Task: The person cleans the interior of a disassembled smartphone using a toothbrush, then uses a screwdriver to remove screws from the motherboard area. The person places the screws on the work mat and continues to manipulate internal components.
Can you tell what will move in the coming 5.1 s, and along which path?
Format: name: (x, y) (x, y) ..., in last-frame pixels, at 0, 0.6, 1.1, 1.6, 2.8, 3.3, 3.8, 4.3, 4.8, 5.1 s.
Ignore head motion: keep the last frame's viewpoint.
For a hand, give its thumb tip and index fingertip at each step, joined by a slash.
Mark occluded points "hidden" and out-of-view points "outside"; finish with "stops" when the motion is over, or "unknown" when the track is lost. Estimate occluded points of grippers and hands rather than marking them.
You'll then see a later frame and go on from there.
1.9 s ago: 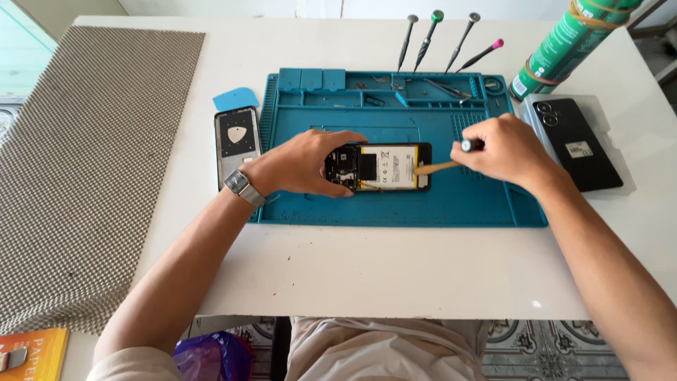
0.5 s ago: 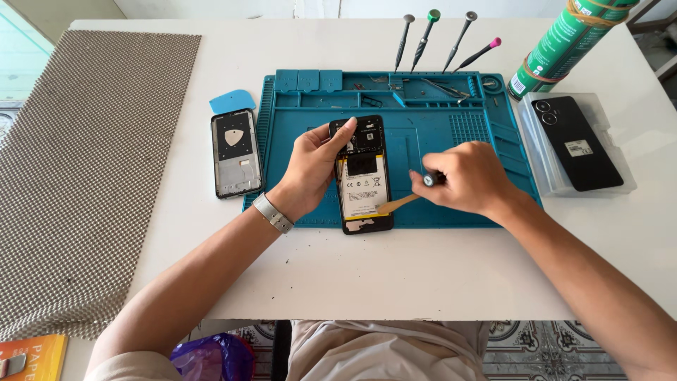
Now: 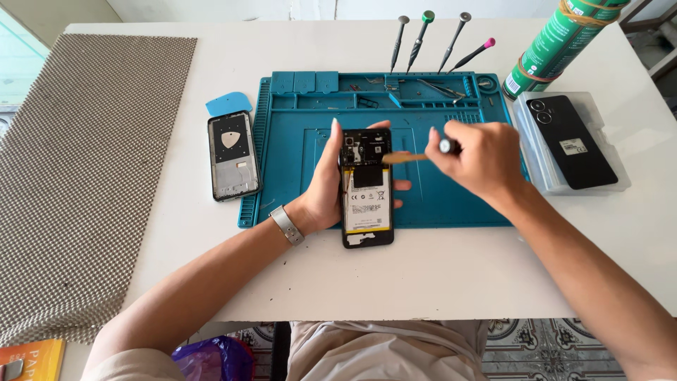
opened black smartphone with exposed battery: (366, 187) (368, 199) stops
wooden toothbrush: (421, 157) (428, 172) (423, 172) (387, 142) (390, 174) (394, 155) (398, 170) (396, 168) (396, 158) (397, 153)
black precision screwdriver with silver cap: (450, 146) (456, 156) (449, 159) (411, 132) (413, 159) (420, 143) (423, 153) (419, 152) (422, 144) (423, 140)
left hand: (332, 122)/(390, 124) (347, 135)/(402, 140) (351, 137)/(402, 141) (349, 136)/(402, 159) (352, 135)/(402, 143) stops
right hand: (433, 134)/(459, 153) (438, 149)/(461, 164) (429, 153)/(438, 162) (401, 123)/(419, 146) (398, 147)/(406, 156) (401, 139)/(411, 146) (409, 148)/(420, 157) (404, 145)/(416, 153) (405, 139)/(416, 148) (410, 131)/(420, 144)

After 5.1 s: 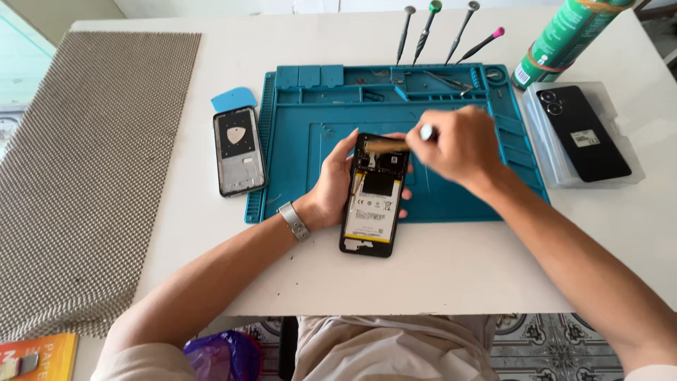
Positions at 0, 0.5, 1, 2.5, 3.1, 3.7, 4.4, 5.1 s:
wooden toothbrush: (402, 146) (393, 144) (386, 161) (375, 195) (422, 169) (416, 193) (408, 207) (424, 141)
black precision screwdriver with silver cap: (428, 133) (419, 134) (415, 145) (400, 188) (446, 148) (437, 170) (427, 186) (454, 130)
left hand: (355, 130)/(404, 139) (355, 128)/(405, 149) (356, 132)/(405, 156) (348, 124)/(400, 127) (347, 125)/(399, 129) (347, 126)/(398, 128) (346, 125)/(398, 129) (350, 127)/(402, 132)
right hand: (416, 124)/(425, 137) (402, 127)/(416, 141) (399, 137)/(422, 154) (386, 181)/(406, 186) (431, 145)/(450, 157) (424, 160)/(449, 165) (423, 169)/(441, 176) (439, 114)/(451, 130)

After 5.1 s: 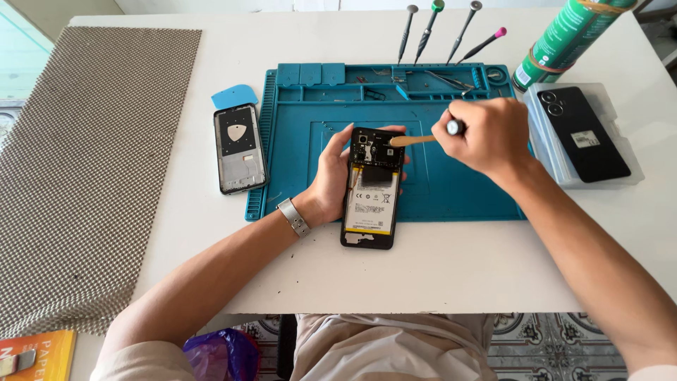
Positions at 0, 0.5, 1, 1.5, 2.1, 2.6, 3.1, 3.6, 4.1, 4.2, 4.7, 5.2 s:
opened black smartphone with exposed battery: (372, 188) (373, 189) (376, 190) (302, 114) (347, 126) (379, 135) (401, 158) (402, 165) (407, 169) stops
wooden toothbrush: (427, 139) (426, 137) (413, 163) (439, 109) (478, 132) stops
black precision screwdriver with silver cap: (456, 128) (455, 125) (437, 149) (463, 106) (419, 172) (441, 150) (457, 155) (466, 125) (462, 80) (457, 90) (452, 94) (409, 121)
left hand: (352, 124)/(403, 130) (353, 123)/(406, 129) (354, 124)/(407, 132) (243, 75)/(298, 62) (281, 93)/(315, 70) (327, 97)/(348, 101) (372, 191)/(364, 134) (372, 196)/(361, 143) (370, 196)/(362, 133) (371, 196)/(366, 135) (387, 198)/(379, 131) (388, 201)/(379, 143)
right hand: (441, 112)/(452, 128) (438, 115)/(447, 130) (423, 138)/(441, 150) (441, 109)/(472, 121) (383, 203)/(400, 127) (421, 175)/(416, 114) (444, 196)/(431, 133) (450, 143)/(447, 125) (451, 94)/(462, 57) (445, 98)/(460, 61) (439, 107)/(465, 73) (405, 137)/(426, 103)

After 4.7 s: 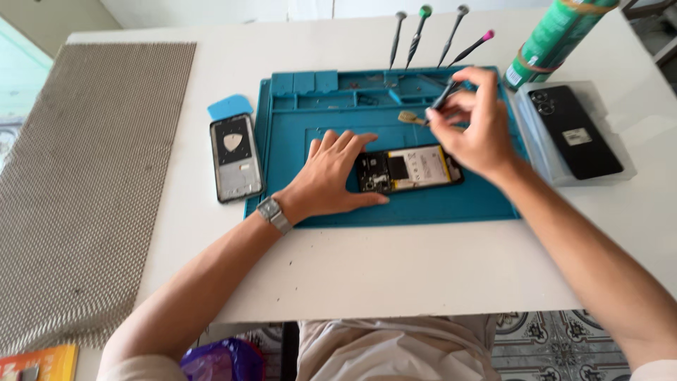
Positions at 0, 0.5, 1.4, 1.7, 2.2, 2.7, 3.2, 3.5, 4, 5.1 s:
black precision screwdriver with silver cap: (442, 99) (402, 128) (396, 129) (392, 129) (393, 125) (395, 124) (396, 124) (388, 129) (387, 134) (392, 126)
left hand: (383, 204)/(373, 138) (384, 206)/(374, 150) (272, 92)/(345, 111) (271, 93)/(345, 112) (276, 95)/(346, 114) (278, 96)/(347, 114) (282, 97)/(348, 115) (351, 127)/(371, 119) (343, 114)/(365, 132) (324, 103)/(337, 153)
right hand: (430, 112)/(454, 79) (398, 143)/(417, 110) (385, 143)/(397, 112) (371, 132)/(394, 110) (380, 139)/(399, 118) (384, 127)/(402, 110) (387, 128)/(409, 113) (397, 141)/(400, 122) (392, 140)/(399, 126) (379, 136)/(402, 122)

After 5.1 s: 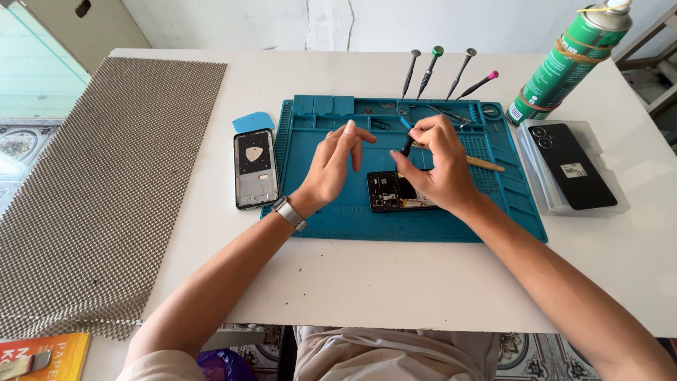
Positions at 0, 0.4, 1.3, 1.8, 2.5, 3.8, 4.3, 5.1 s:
black precision screwdriver with silver cap: (406, 147) (408, 146) (409, 144) (408, 143) (403, 149) (392, 148) (391, 150) (401, 144)
left hand: (347, 122)/(353, 168) (375, 157)/(370, 156) (385, 183)/(382, 171) (380, 178)/(377, 172) (337, 148)/(335, 146) (364, 130)/(378, 147) (374, 138)/(388, 153) (361, 143)/(362, 158)
right hand: (393, 155)/(416, 144) (403, 145)/(419, 128) (408, 143)/(429, 124) (412, 140)/(435, 121) (398, 152)/(413, 135) (396, 146)/(403, 142) (381, 156)/(395, 148) (393, 145)/(411, 133)

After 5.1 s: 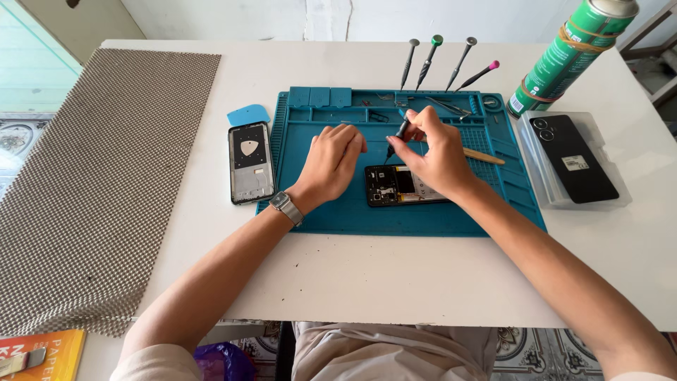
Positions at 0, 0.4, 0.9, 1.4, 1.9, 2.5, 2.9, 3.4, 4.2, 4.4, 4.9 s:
black precision screwdriver with silver cap: (398, 138) (396, 140) (394, 140) (390, 142) (387, 144) (388, 143) (386, 146) (394, 140) (393, 140) (394, 141) (399, 139)
left hand: (356, 136)/(358, 152) (361, 138)/(362, 153) (373, 141)/(389, 141) (359, 124)/(378, 139) (364, 127)/(378, 145) (363, 128)/(380, 140) (364, 127)/(373, 146) (361, 127)/(382, 138) (353, 120)/(353, 155) (352, 125)/(348, 161) (374, 156)/(375, 150)
right hand: (390, 138)/(408, 126) (391, 149)/(412, 130) (397, 147)/(404, 129) (393, 152)/(400, 138) (389, 154)/(399, 139) (390, 152)/(403, 137) (386, 154)/(398, 139) (393, 147)/(406, 132) (390, 149)/(408, 136) (390, 148)/(403, 128) (400, 141)/(420, 123)

